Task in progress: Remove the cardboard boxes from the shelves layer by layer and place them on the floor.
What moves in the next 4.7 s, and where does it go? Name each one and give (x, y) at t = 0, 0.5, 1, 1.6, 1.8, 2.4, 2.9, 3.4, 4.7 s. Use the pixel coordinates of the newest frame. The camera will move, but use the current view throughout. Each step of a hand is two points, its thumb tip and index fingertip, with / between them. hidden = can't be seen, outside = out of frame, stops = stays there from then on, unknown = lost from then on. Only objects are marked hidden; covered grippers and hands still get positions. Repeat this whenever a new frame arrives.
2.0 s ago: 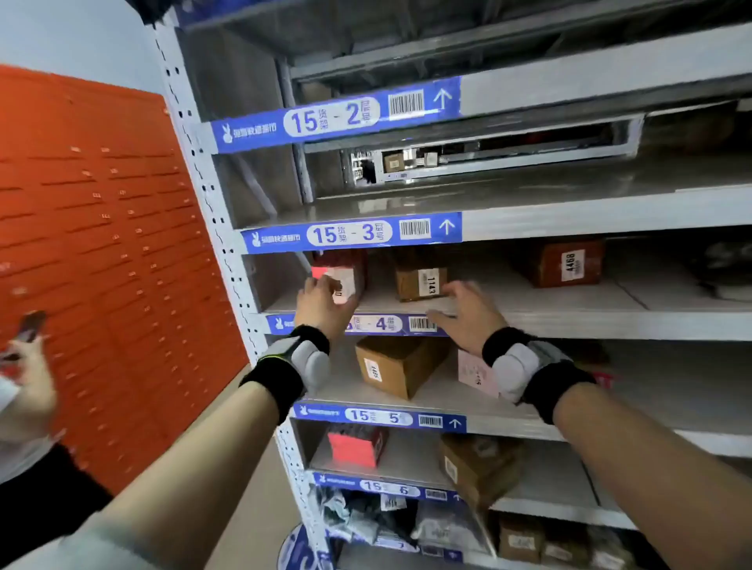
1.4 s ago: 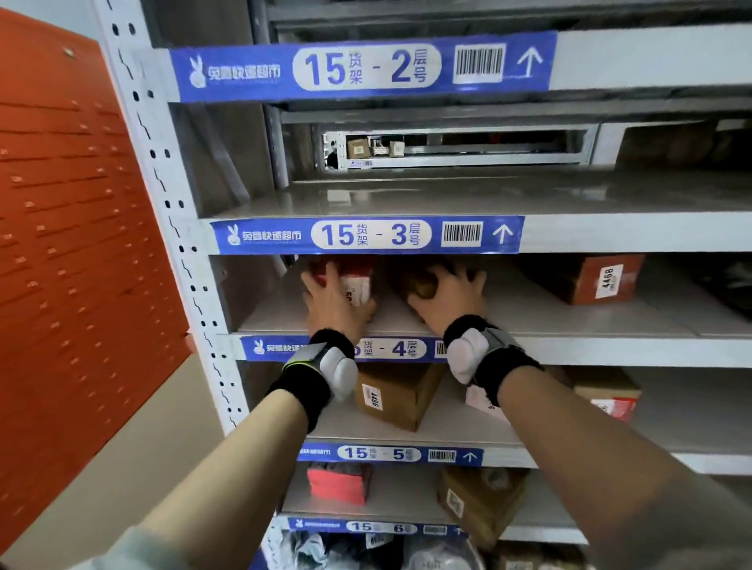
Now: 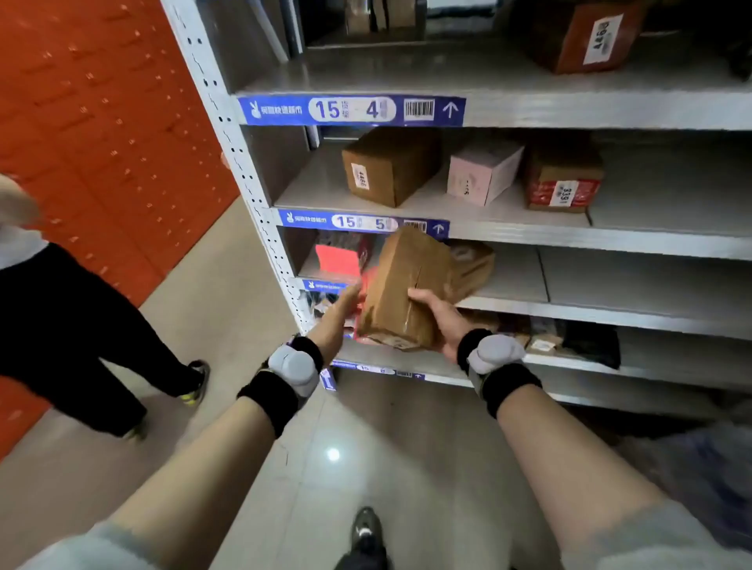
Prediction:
narrow taped brown cardboard box: (407, 288) (372, 421) (378, 445) (375, 434) stops
orange-brown box with shipping label: (587, 35) (587, 35) (587, 35) (587, 35) (587, 35) (587, 35) (587, 35) (573, 27) (474, 241)
left hand: (372, 287)/(380, 295) (362, 420)/(357, 407) (370, 439)/(364, 434) (367, 425)/(360, 414) (367, 423)/(369, 412) (440, 255)/(430, 259) (489, 82)/(495, 69) (492, 92)/(506, 70) (460, 214)/(449, 194)
right hand: (400, 292)/(401, 293) (371, 405)/(382, 403) (381, 437)/(385, 435) (383, 426)/(393, 423) (386, 419)/(392, 416) (441, 262)/(442, 271) (549, 44)/(575, 36) (555, 7)/(600, 6) (544, 189)/(579, 176)

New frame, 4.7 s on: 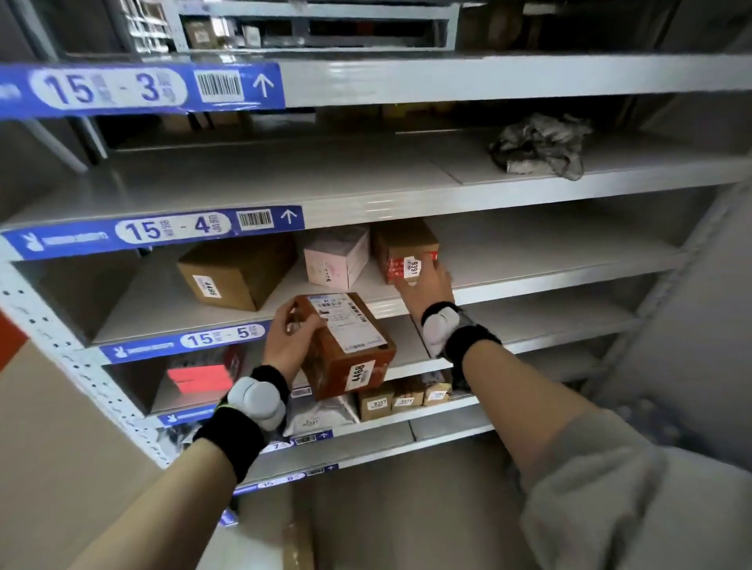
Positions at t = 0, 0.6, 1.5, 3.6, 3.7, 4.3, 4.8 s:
orange-brown box with shipping label: (344, 343) (345, 328) (306, 547) (292, 544) (292, 547) (295, 534) (295, 534)
brown box with red tape: (405, 250) (399, 257) (371, 522) (352, 515) stops
left hand: (323, 321)/(307, 301) (326, 310)/(317, 290) (288, 542)/(278, 528) unknown
right hand: (394, 277)/(418, 259) (386, 243)/(428, 231) (366, 542)/(397, 506) (297, 544)/(303, 528) (296, 546)/(303, 531) (324, 529)/(328, 531) (324, 444)/(324, 455)

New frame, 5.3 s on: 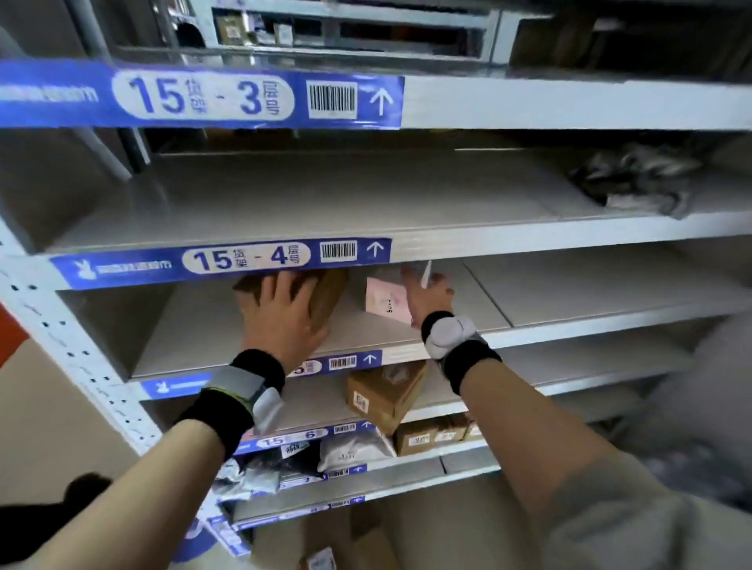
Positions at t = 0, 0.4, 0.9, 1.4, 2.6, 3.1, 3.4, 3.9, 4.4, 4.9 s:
large plain brown cardboard box: (300, 296) (290, 293) (285, 299) (300, 316) (456, 557) (443, 553) outside outside stops
pale pink box: (394, 297) (376, 292) (372, 294) (389, 300) (490, 555) (460, 563) (430, 549) (412, 545) (417, 546) outside
left hand: (322, 325)/(307, 285) (317, 309)/(300, 268) (306, 307)/(278, 268) (338, 349)/(298, 311) outside/(433, 560) outside/(440, 563) (428, 558)/(415, 553) (376, 569)/(356, 557) outside/(365, 549) (397, 555)/(361, 534)
right hand: (401, 267)/(427, 278) (359, 277)/(395, 258) (358, 270)/(391, 258) (367, 322)/(405, 295) (496, 550)/(483, 548) (462, 558)/(460, 555) (429, 539)/(426, 536) (413, 533)/(408, 538) (413, 535)/(410, 535) (405, 534)/(402, 536)

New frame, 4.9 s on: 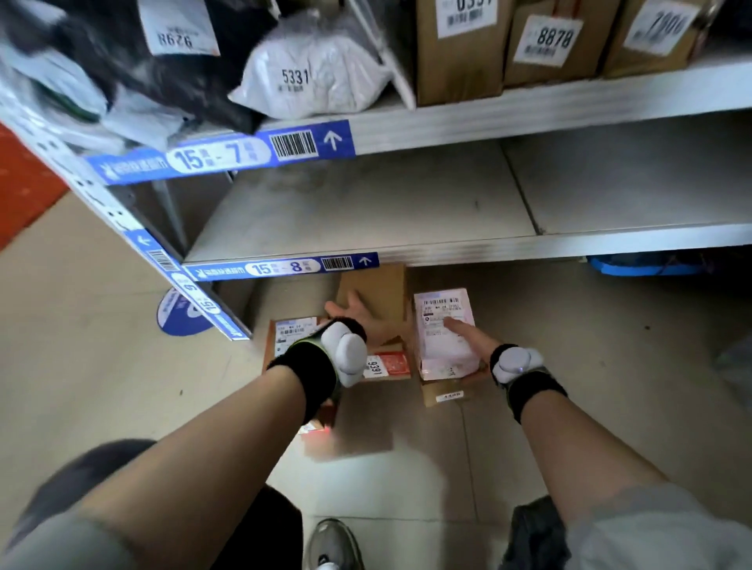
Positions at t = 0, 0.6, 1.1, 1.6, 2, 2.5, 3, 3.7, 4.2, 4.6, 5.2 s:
brown box with red tape: (374, 317) (416, 311) stops
bright red box with shipping label: outside outside outside outside outside outside outside outside outside outside (591, 341)
brown box with hexagon logo: outside outside outside outside outside outside outside outside outside outside (603, 413)
left hand: (409, 327)/(352, 293) (457, 333)/(391, 289) (464, 254)/(466, 268) unknown
right hand: (439, 319)/(436, 330) (458, 292)/(431, 335) (493, 269)/(494, 273) unknown

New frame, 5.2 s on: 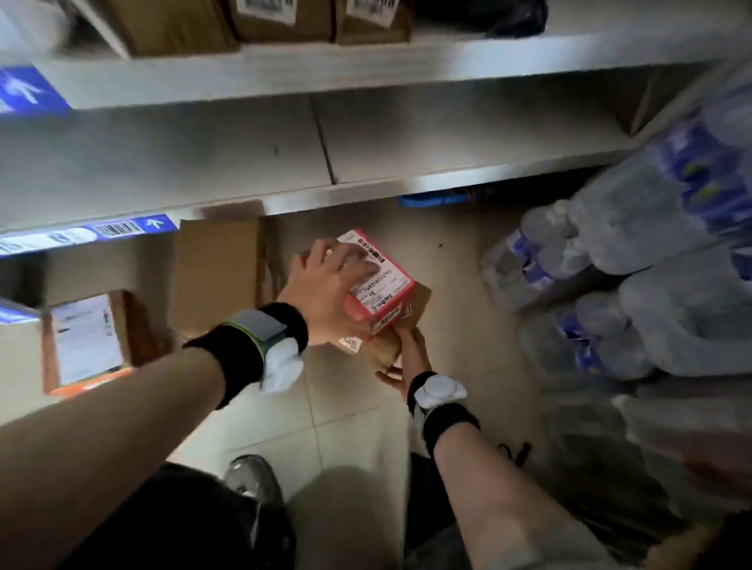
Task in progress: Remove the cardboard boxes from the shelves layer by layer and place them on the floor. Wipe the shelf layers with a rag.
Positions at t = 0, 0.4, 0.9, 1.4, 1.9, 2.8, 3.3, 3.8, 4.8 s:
bright red box with shipping label: (371, 282) (351, 271) (326, 308) (320, 295) stops
brown box with hexagon logo: (390, 329) (352, 322) (318, 337) (318, 337) (318, 337) hidden hidden hidden hidden
left hand: (373, 330)/(375, 266) (348, 307)/(354, 249) (311, 321)/(332, 288) (344, 278)/(352, 279) unknown
right hand: (391, 317)/(398, 327) (362, 300)/(359, 306) (339, 280)/(351, 277) (368, 277)/(362, 273) unknown

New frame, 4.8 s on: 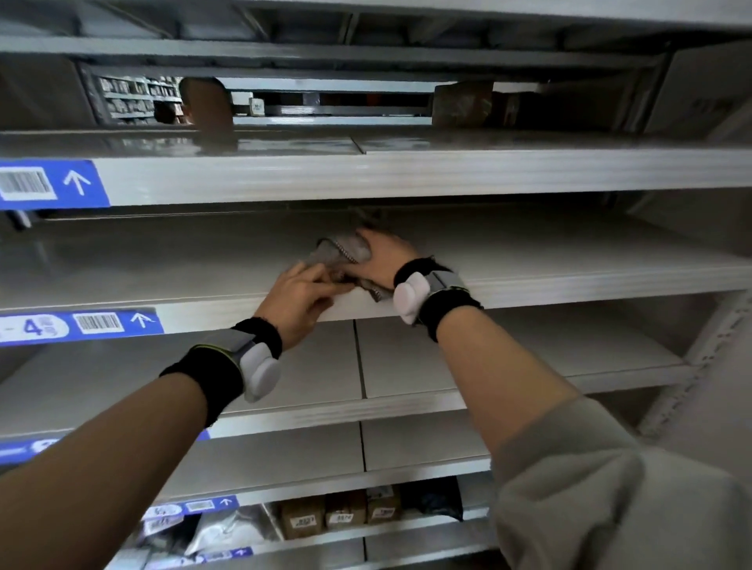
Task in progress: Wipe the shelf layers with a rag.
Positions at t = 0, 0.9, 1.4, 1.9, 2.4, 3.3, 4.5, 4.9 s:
crumpled gray rag: (349, 256) (320, 257) (143, 262) (105, 255) (204, 243) outside (8, 386) (138, 349)
left hand: (328, 301)/(350, 284) (117, 305)/(121, 297) (28, 319)/(40, 303) outside outside outside outside outside
right hand: (336, 268)/(356, 239) (305, 265)/(338, 236) (119, 276)/(160, 244) (66, 278)/(100, 250) (157, 255)/(199, 231) outside outside (101, 355)/(155, 334)

